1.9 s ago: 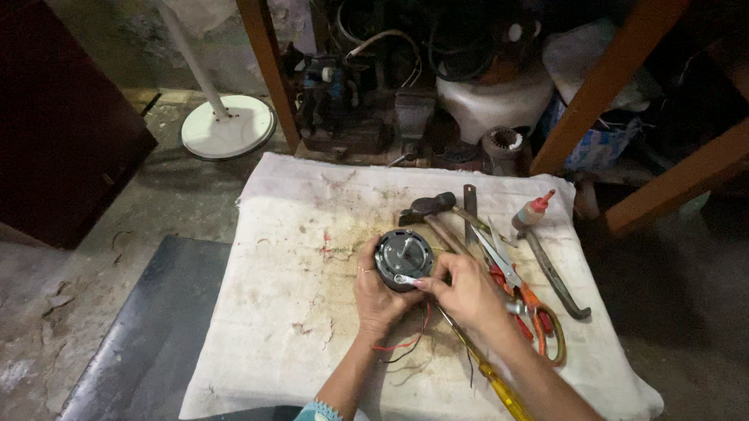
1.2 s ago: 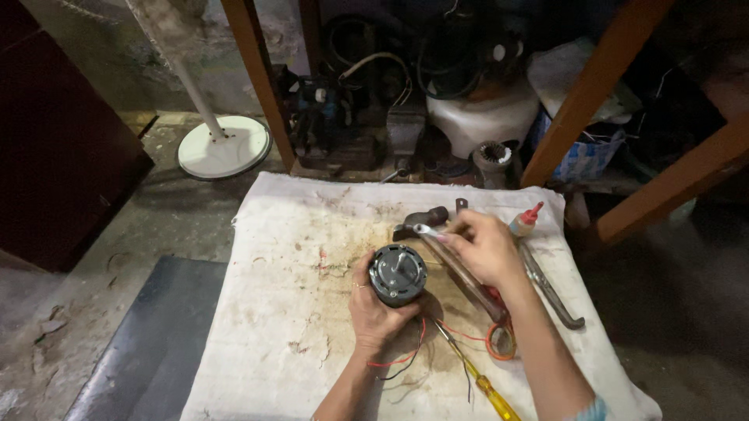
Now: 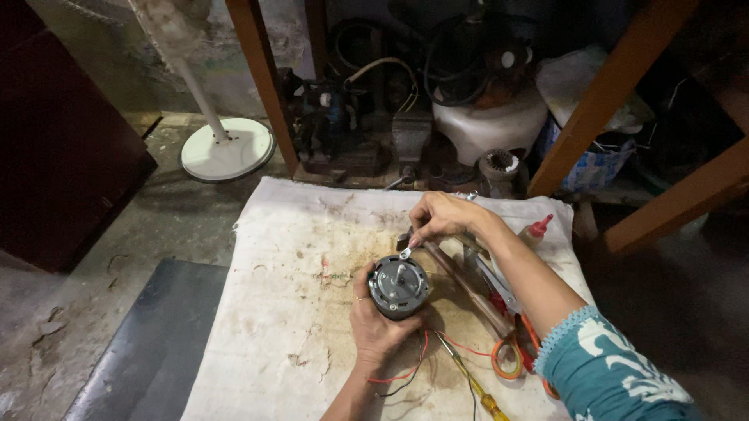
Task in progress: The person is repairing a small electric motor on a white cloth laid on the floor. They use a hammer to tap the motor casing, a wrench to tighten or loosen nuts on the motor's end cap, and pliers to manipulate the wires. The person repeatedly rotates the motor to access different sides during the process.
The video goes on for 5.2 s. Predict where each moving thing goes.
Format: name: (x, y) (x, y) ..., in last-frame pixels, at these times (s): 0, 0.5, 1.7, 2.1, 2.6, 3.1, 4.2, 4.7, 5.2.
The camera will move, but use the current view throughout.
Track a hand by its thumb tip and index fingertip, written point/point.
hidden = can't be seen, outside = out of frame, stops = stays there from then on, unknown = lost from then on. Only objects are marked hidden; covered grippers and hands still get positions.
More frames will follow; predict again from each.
small grey electric motor with wires: (398, 288) (400, 290) (397, 292) (394, 292) (396, 291) (394, 291) (377, 293) (370, 287) (368, 286)
silver ring wrench: (440, 225) (469, 276) (461, 314) (452, 329) (455, 331) (458, 334) (436, 332) (432, 298) (436, 319)
hammer with wooden handle: (456, 277) (456, 277) (456, 277) (456, 277) (456, 277) (456, 277) (456, 277) (459, 274) (467, 332)
left hand: (422, 312)/(373, 264) (424, 316)/(373, 265) (422, 317)/(373, 266) (420, 315)/(371, 265) (420, 315)/(373, 265) (426, 317)/(366, 260) (401, 327)/(389, 284) (378, 324)/(376, 274) (365, 311)/(366, 274)
right hand: (413, 246)/(423, 240) (421, 257)/(442, 261) (406, 283)/(396, 262) (399, 274)/(397, 268) (400, 284)/(393, 270) (395, 280)/(405, 273) (365, 274)/(380, 270) (447, 262)/(448, 245) (457, 293)/(446, 311)

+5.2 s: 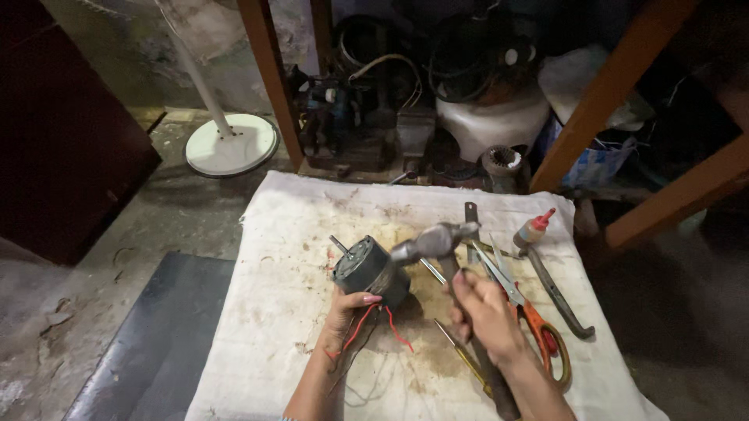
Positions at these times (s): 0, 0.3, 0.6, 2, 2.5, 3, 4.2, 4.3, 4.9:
small grey electric motor with wires: (371, 272) (369, 271) (371, 270) (394, 281) (386, 282) (391, 284) stops
hammer with wooden handle: (468, 313) (465, 319) (460, 320) (505, 295) (496, 304) (458, 298) (476, 324) (476, 332) (489, 340)
left hand: (368, 296)/(369, 261) (366, 296)/(367, 261) (366, 296)/(367, 262) (405, 321)/(387, 259) (402, 320)/(383, 259) (402, 317)/(385, 263) (404, 316)/(384, 254) stops
right hand: (458, 277)/(448, 295) (449, 292)/(448, 312) (440, 297)/(444, 308) (459, 272)/(471, 276) (450, 287)/(471, 291) (417, 279)/(433, 273) (427, 304)/(448, 301) (417, 313)/(444, 310) (425, 321)/(449, 307)

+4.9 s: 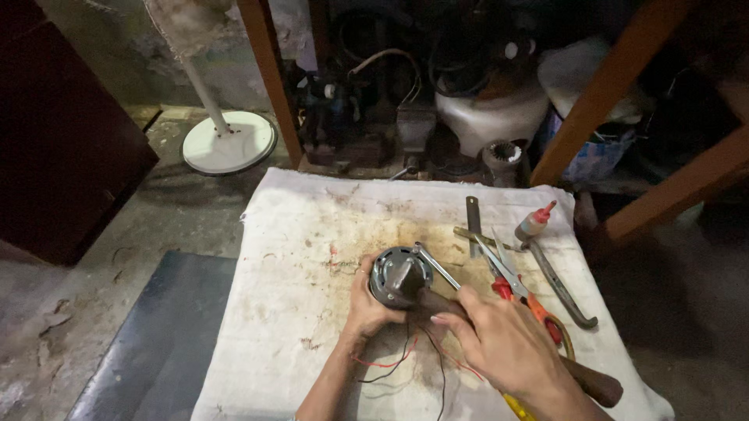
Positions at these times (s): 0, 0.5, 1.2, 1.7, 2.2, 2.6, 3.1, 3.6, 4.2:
small grey electric motor with wires: (399, 277) (398, 275) (401, 275) (402, 275) (403, 277) (401, 277) (397, 275) (406, 292) (402, 286)
hammer with wooden handle: (497, 332) (496, 280) (496, 277) (462, 257) (467, 262) stops
left hand: (412, 313)/(392, 252) (413, 313)/(394, 252) (410, 314)/(391, 250) (414, 314)/(392, 252) (420, 311)/(395, 252) (419, 309)/(395, 251) (419, 313)/(388, 253) (402, 284)/(398, 262) (390, 312)/(378, 267)
right hand: (435, 314)/(457, 301) (448, 252)/(467, 255) (461, 252)/(471, 255) (432, 239)/(443, 234) (412, 265)/(402, 254) (412, 257)/(417, 255) (408, 260)/(414, 253) (416, 299)/(418, 290) (429, 305)/(450, 260)

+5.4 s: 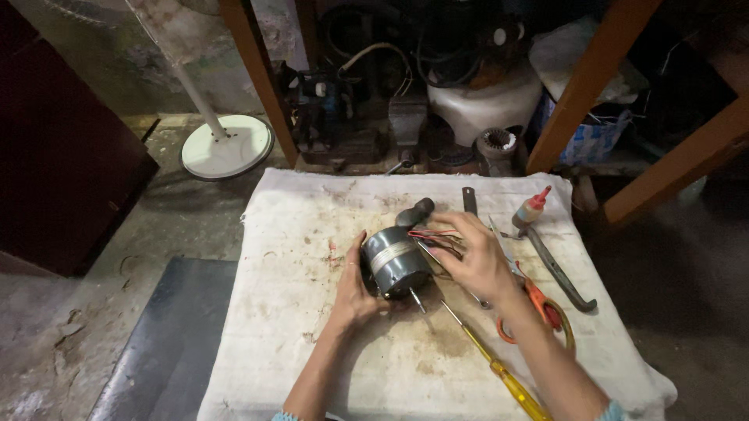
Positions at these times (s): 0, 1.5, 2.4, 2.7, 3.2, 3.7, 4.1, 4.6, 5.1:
hammer with wooden handle: (456, 248) (463, 249) (499, 341) (496, 340) (495, 335) (494, 332) (483, 295) (486, 273) (486, 292)
left hand: (400, 307)/(364, 233) (410, 276)/(377, 237) (400, 269)/(369, 232) (397, 268)/(369, 230) (401, 268)/(374, 233) stops
right hand: (438, 252)/(438, 217) (441, 243)/(452, 233) (503, 313)/(488, 337) (502, 313)/(486, 335) (500, 313)/(485, 334) (496, 312)/(484, 332) (489, 264)/(475, 284) (488, 243)/(477, 265) (489, 266)/(478, 284)

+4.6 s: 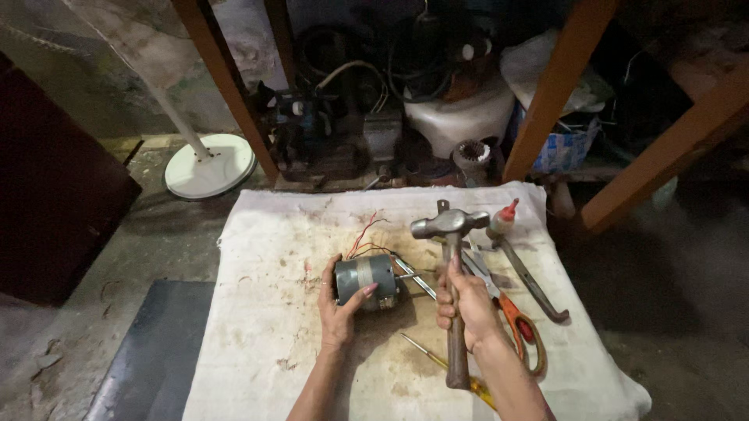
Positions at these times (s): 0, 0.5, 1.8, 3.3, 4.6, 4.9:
small grey electric motor with wires: (365, 282) (368, 283) (365, 282) (351, 290) (365, 288) (368, 295)
hammer with wooden handle: (455, 292) (456, 312) (457, 359) (436, 263) stops
left hand: (369, 289)/(342, 257) (373, 290)/(343, 256) (369, 289)/(340, 258) (318, 284)/(345, 267) (324, 280)/(357, 268) (328, 278)/(357, 270)
right hand: (455, 262)/(446, 284) (457, 285)/(447, 304) (453, 348)/(445, 370) (362, 278)/(353, 262) (441, 266)/(440, 254) (435, 292)/(429, 278)

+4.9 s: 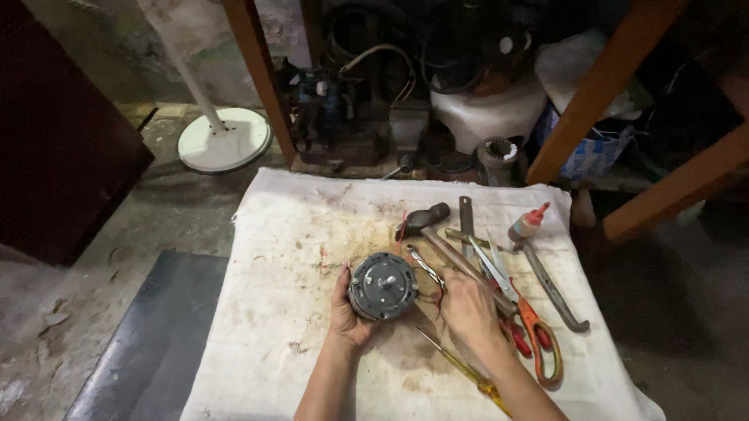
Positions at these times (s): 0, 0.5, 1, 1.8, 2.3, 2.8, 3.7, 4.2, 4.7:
silver ring wrench: (440, 281) (438, 291) (458, 296) (478, 296) (471, 267) (452, 299) (449, 336) (495, 290) (395, 234)
right hand: (452, 289)/(446, 275) (449, 299)/(449, 291) (475, 310)/(478, 301) (468, 298)/(462, 281) (458, 271)/(453, 264) (444, 293)/(444, 290) (441, 319)/(440, 309) (488, 274)/(486, 280) (380, 256)/(385, 250)

